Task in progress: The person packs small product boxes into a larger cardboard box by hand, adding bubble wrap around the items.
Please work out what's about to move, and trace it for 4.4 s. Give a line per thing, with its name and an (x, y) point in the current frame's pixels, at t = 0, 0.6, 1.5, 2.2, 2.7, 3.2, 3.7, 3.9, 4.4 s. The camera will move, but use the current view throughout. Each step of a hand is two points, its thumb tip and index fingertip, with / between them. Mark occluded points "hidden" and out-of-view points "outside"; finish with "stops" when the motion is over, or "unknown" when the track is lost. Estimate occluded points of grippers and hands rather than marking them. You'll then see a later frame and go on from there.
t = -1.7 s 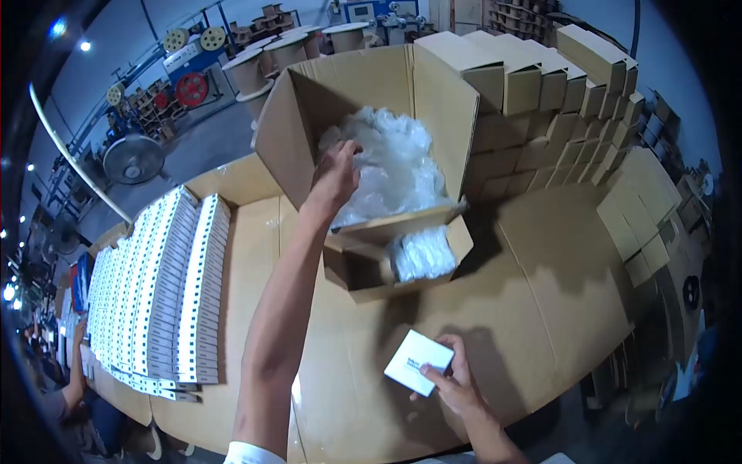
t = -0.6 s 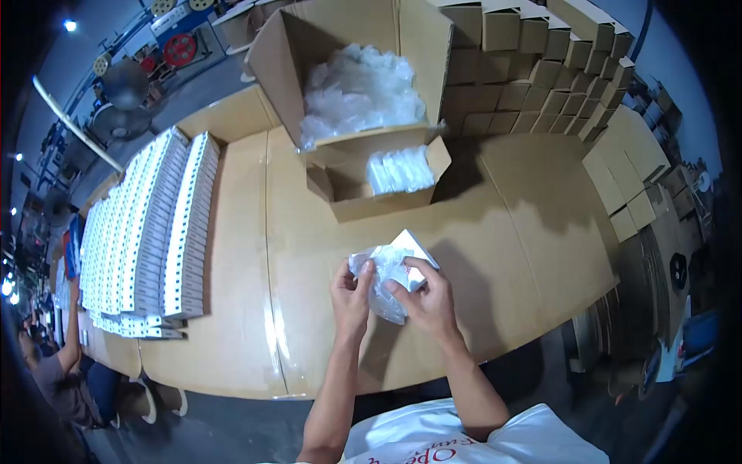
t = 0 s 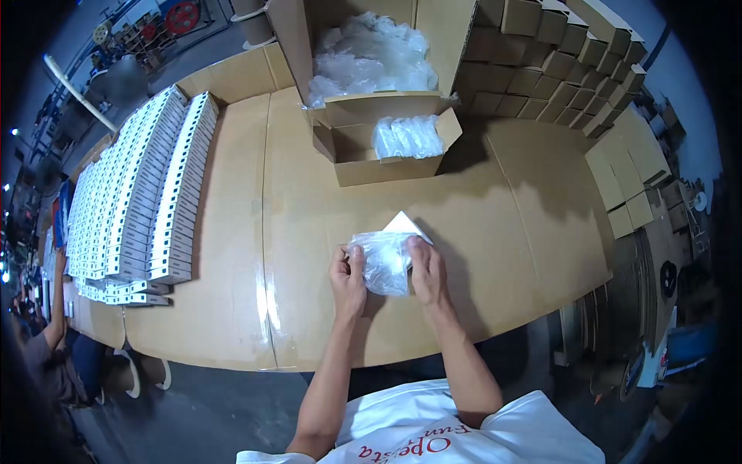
small white product box: (403, 237) (413, 235) (410, 231) (406, 246) (404, 242) (422, 219) (394, 231) (398, 236) (398, 207)
clear bubble wrap bag: (383, 261) (395, 249) (366, 254) (377, 249) (379, 261) (376, 266) (383, 270) (386, 267) (387, 263)
left hand: (356, 246)/(362, 254) (380, 262)/(367, 240) (348, 252)/(356, 257) (346, 252)/(364, 260) (378, 264)/(372, 257) (384, 268)/(371, 251) (388, 270)/(376, 252) stops
right hand: (402, 244)/(405, 249) (424, 237)/(417, 247) (387, 269)/(402, 237) (391, 261)/(404, 264) (394, 262)/(399, 259) (399, 254)/(411, 234) (396, 265)/(393, 251) (403, 268)/(399, 255) (406, 220)/(424, 190)

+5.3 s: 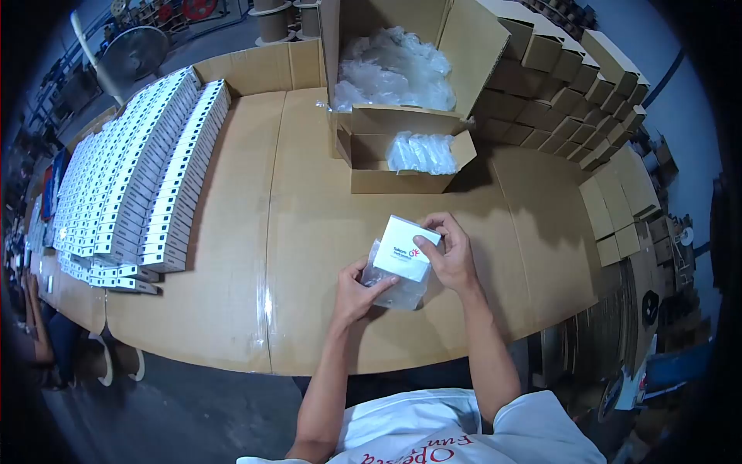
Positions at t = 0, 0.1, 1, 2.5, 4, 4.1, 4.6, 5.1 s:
small white product box: (407, 248) (406, 249) (392, 275) (396, 268) (399, 214) (407, 181) (407, 142) (403, 148)
clear bubble wrap bag: (393, 284) (392, 280) (392, 270) (392, 268) (396, 212) (404, 179) (406, 141) (401, 148)
left hand: (394, 275)/(387, 260) (389, 271)/(385, 260) (362, 249)/(369, 238) (381, 255)/(370, 265) (262, 288)/(253, 257) (212, 282)/(195, 250) (168, 278)/(154, 259) (161, 295)/(152, 279)
right hand: (415, 240)/(422, 227) (416, 241)/(421, 230) (411, 263)/(406, 255) (411, 257)/(416, 256) (420, 230)/(424, 212) (424, 204)/(434, 183) (414, 160)/(418, 142) (409, 162)/(414, 148)

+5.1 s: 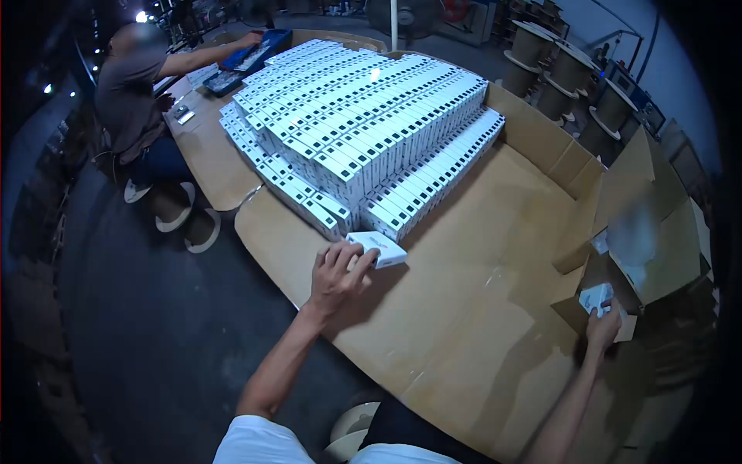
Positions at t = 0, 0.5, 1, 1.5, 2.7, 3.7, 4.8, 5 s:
small white product box: (377, 249) (421, 292) (516, 335) (535, 374) (617, 364) (555, 374) (554, 379) (577, 372)
clear bubble wrap bag: hidden hidden hidden hidden (617, 310) (535, 390) (533, 382) (540, 367)
left hand: (364, 264)/(376, 247) (403, 315)/(412, 308) (497, 360)/(502, 348) (534, 339)/(541, 338) (622, 294)/(624, 288) (546, 365)/(542, 370) (538, 381)/(543, 371) (537, 364)/(532, 368)
right hand: (596, 313)/(607, 306) (593, 307)/(602, 301) (532, 362)/(551, 333) (537, 388)/(552, 370) (606, 380)/(615, 366) (551, 386)/(544, 392) (562, 377)/(551, 385) (554, 391)/(568, 377)

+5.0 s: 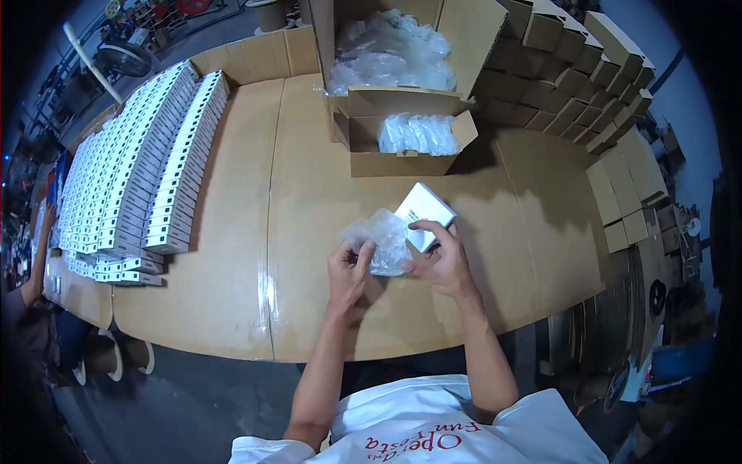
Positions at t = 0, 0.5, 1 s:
clear bubble wrap bag: (378, 242) (394, 246) (383, 252)
left hand: (370, 243)/(372, 249) (362, 237)/(363, 248) (352, 237)/(366, 237)
right hand: (402, 257)/(417, 229) (418, 235)/(422, 239) (406, 248)/(415, 245)

